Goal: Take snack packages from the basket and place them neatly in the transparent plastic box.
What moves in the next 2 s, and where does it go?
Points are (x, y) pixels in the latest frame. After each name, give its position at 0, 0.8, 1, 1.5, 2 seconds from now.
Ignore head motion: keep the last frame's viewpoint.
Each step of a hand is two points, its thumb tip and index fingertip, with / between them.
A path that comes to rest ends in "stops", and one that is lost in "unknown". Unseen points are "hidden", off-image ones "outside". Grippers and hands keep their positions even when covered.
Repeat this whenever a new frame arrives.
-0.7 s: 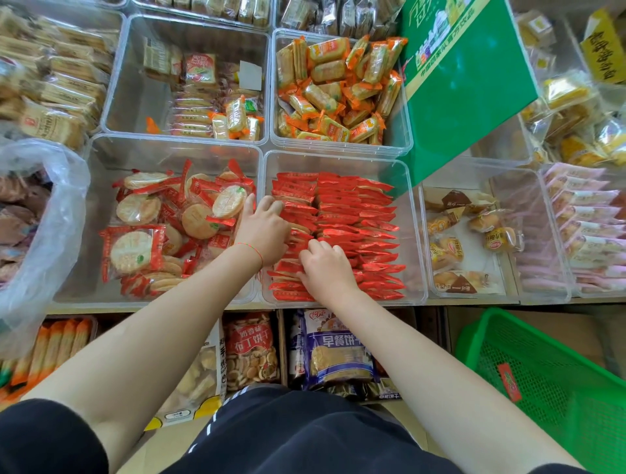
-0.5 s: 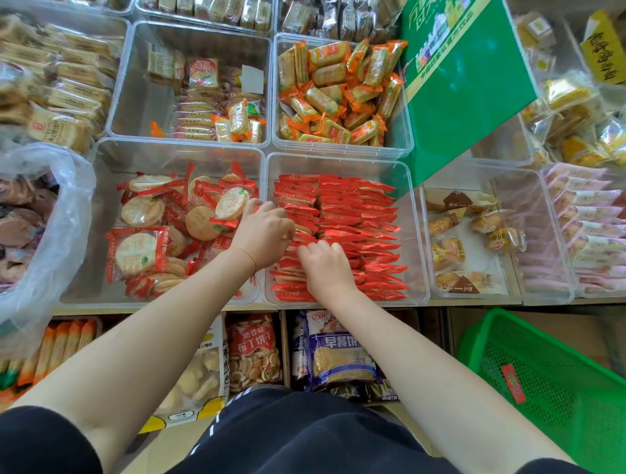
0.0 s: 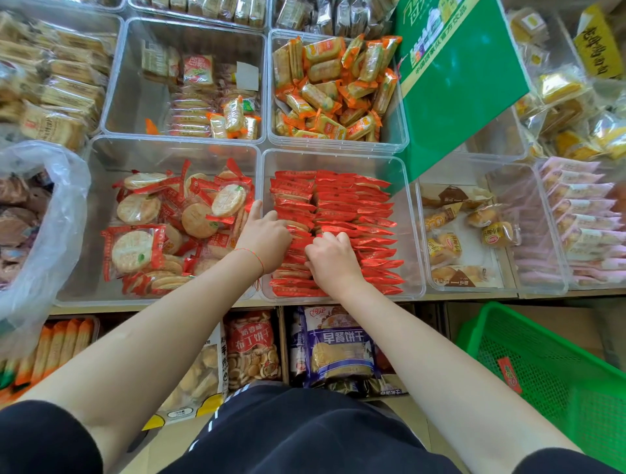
left hand: (279, 244)/(280, 249) (310, 218)/(297, 190) (310, 218)/(299, 191) (316, 210)/(309, 183) (343, 229)/(338, 199)
right hand: (311, 256)/(312, 259) (323, 219)/(335, 193) (321, 219)/(333, 193) (326, 202)/(329, 177) (357, 206)/(368, 182)

